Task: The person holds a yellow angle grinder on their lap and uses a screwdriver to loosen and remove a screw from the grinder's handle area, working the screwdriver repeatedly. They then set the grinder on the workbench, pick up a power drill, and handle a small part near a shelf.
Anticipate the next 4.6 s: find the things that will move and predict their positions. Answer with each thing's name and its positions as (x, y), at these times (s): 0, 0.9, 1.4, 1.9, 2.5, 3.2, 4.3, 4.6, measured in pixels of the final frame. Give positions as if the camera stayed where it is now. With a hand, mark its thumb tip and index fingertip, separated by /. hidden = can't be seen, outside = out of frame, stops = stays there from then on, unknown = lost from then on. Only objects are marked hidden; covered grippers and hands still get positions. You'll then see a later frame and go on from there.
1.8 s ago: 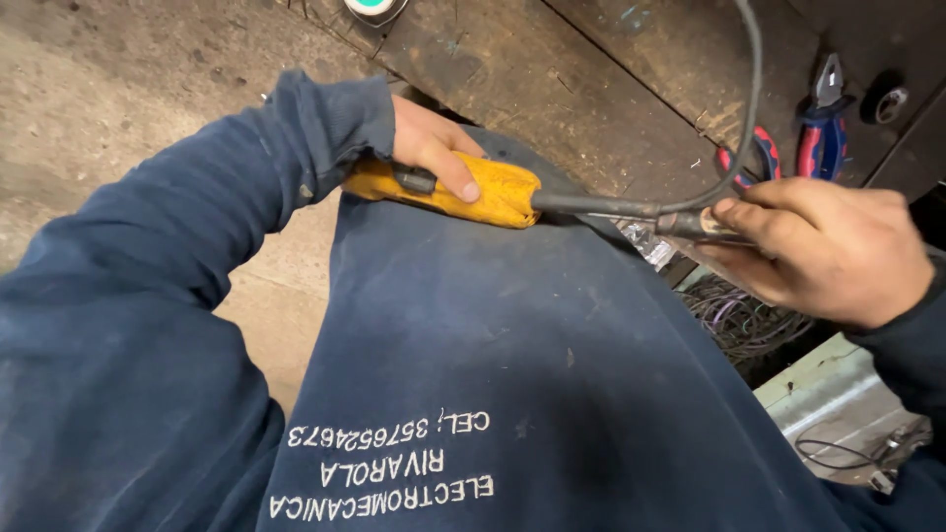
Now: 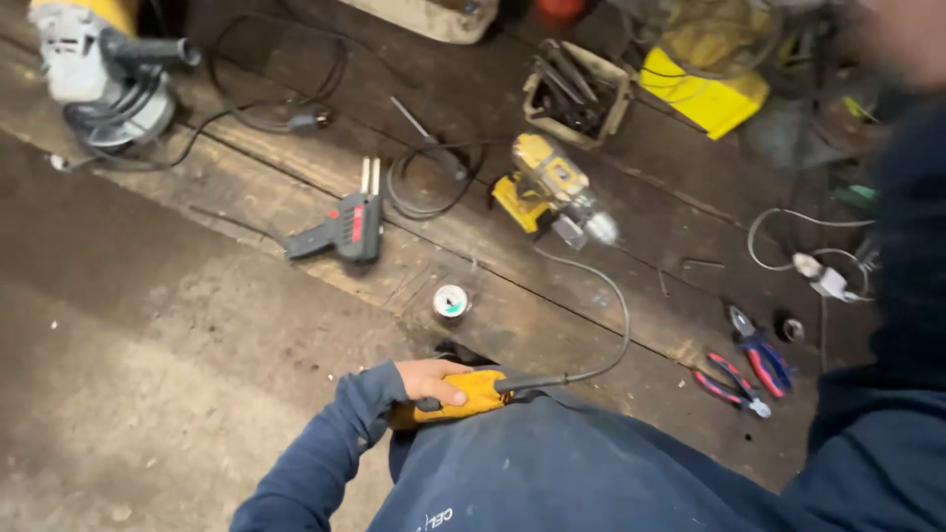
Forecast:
yellow angle grinder: (448, 398) (448, 398) (496, 389) (514, 394) (514, 396) (505, 399) stops
long gray-handled screwdriver: hidden (527, 220) (658, 416) outside (739, 501) (693, 444) (690, 438) (691, 445)
left hand: (460, 403)/(483, 388) (454, 407)/(475, 395) (495, 403)/(512, 397) (511, 407)/(525, 399) (514, 409)/(525, 403) stops

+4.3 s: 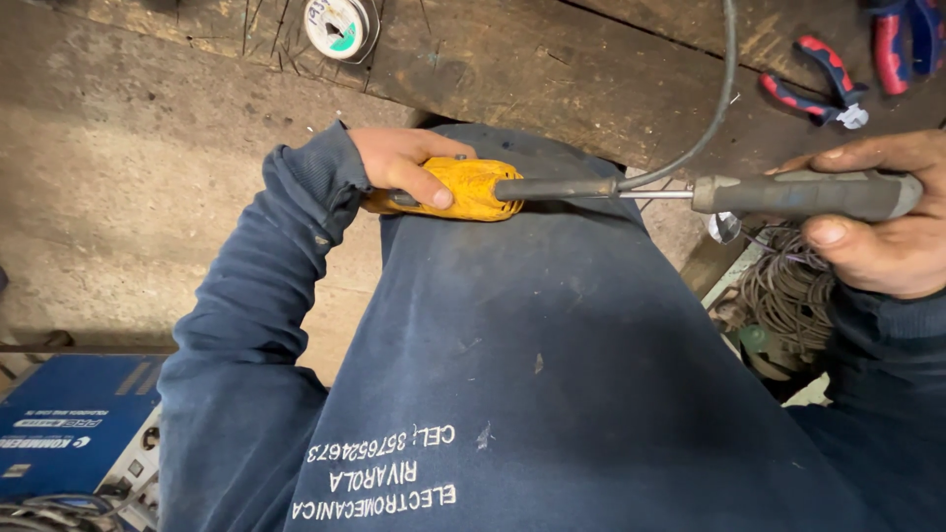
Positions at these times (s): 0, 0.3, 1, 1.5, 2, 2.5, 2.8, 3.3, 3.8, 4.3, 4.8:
long gray-handled screwdriver: (717, 194) (720, 195) (731, 196) (734, 198) (731, 216) (728, 208) (734, 203) (725, 194) (719, 182) stops
right hand: (819, 227)/(827, 162) (814, 217)/(845, 175) (836, 213)/(857, 170) (845, 226)/(863, 191) (812, 270)/(816, 202) (835, 247)/(814, 224) (828, 251)/(817, 232) (816, 228)/(883, 144) (803, 167)/(814, 159) (802, 246)/(825, 187) (803, 198)/(749, 181)

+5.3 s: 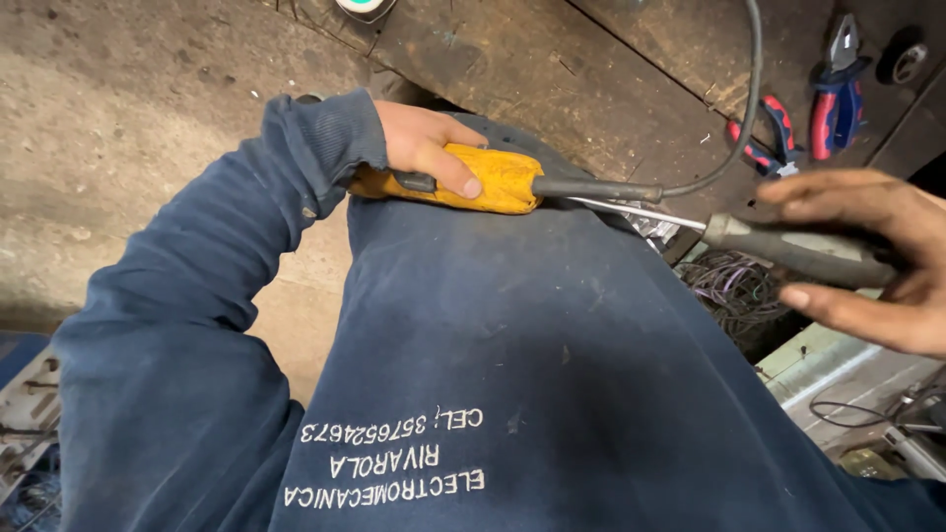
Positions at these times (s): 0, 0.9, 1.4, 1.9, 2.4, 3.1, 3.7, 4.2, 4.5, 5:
right hand: (786, 278)/(810, 195) (795, 282)/(827, 214) (794, 269)/(821, 209) (791, 274)/(814, 211) (781, 272)/(812, 211) (782, 273)/(823, 209) (842, 256)/(856, 264) (820, 288)/(754, 254) (790, 249)/(782, 215) (792, 278)/(834, 209)

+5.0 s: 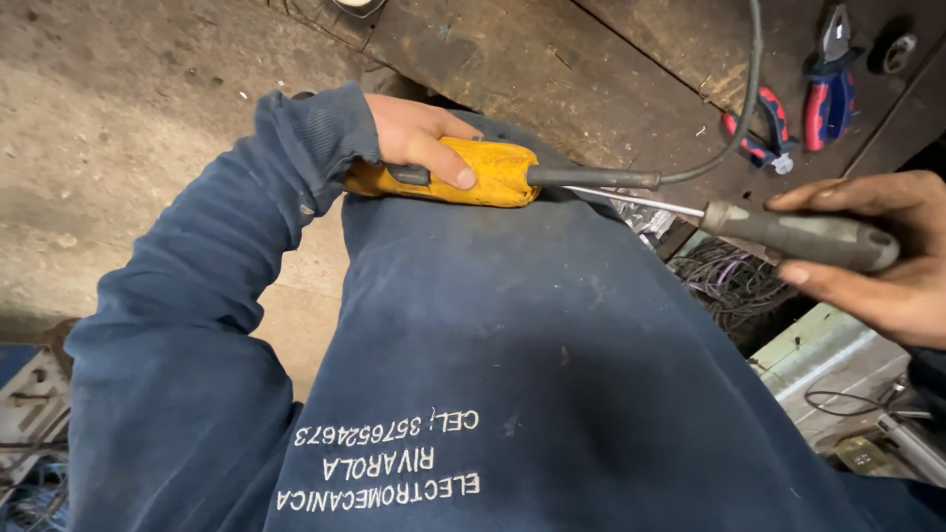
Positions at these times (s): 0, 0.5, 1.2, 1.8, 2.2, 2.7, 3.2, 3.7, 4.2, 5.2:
yellow angle grinder: (440, 171) (440, 173) (444, 174) (442, 176) (441, 178) (442, 174) (442, 173) (441, 175) (445, 176) (463, 174)
long gray-handled screwdriver: (720, 217) (719, 211) (723, 211) (720, 221) (714, 227) (727, 216) (721, 223) (710, 232) (711, 234) (727, 229)
right hand: (786, 267)/(825, 197) (806, 245)/(832, 200) (812, 245)/(838, 198) (804, 256)/(845, 211) (781, 267)/(805, 221) (797, 260)/(858, 166) (773, 275)/(778, 240) (793, 260)/(784, 237) (751, 266)/(754, 228) (771, 242)/(751, 222)

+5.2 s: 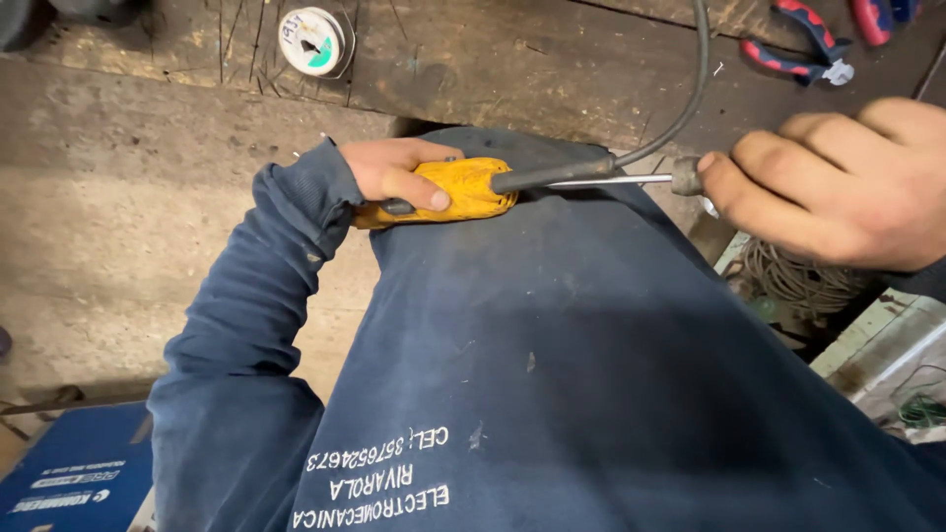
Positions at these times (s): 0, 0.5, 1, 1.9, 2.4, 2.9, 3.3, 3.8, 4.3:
yellow angle grinder: (435, 192) (434, 188) (435, 188) (436, 195) (439, 199) (451, 193) (539, 134) (506, 134) (490, 182)
long gray-handled screwdriver: (690, 176) (687, 192) (685, 193) (695, 200) (699, 216) (718, 225) (725, 229) (742, 261) (626, 282)
left hand: (443, 204)/(466, 190) (431, 204)/(466, 187) (433, 203)/(469, 187) (451, 209)/(469, 194) (462, 219)/(464, 171) (484, 236)/(490, 164) (566, 192)/(605, 118) (512, 200)/(577, 140) (526, 264)/(570, 216)
right hand: (748, 175)/(711, 161) (708, 224)/(706, 165) (705, 219)/(708, 163) (729, 222)/(718, 174) (721, 234)/(729, 187) (761, 245)/(735, 209) (736, 264)/(734, 234) (706, 290)/(745, 275) (641, 302)/(646, 284)

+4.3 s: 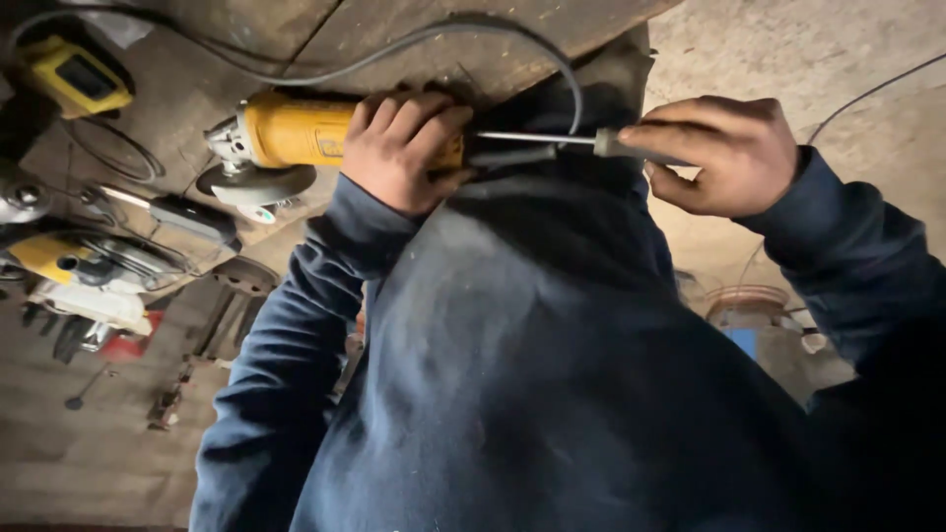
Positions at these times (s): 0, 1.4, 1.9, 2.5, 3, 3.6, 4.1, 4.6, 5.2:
yellow angle grinder: (337, 136) (327, 132) (318, 128) (327, 120) (325, 122) (320, 118) (304, 109) (302, 96) (306, 75)
long gray-handled screwdriver: (603, 142) (586, 150) (575, 141) (583, 147) (588, 132) (586, 134) (577, 119) (574, 122) (588, 123)
left hand: (463, 176)/(463, 110) (402, 166)/(393, 98) (395, 156)/(384, 92) (403, 149)/(394, 82) (371, 160)/(354, 71) (367, 151)/(349, 71) (354, 148)/(325, 59) (355, 132)/(328, 48) (350, 120)/(341, 30)
right hand: (650, 157)/(628, 134) (609, 174)/(604, 139) (595, 151)/(600, 111) (600, 148)/(597, 136) (606, 153)/(592, 127) (606, 145)/(593, 117) (590, 136)/(581, 114) (580, 146)/(581, 95) (594, 105)/(590, 110)

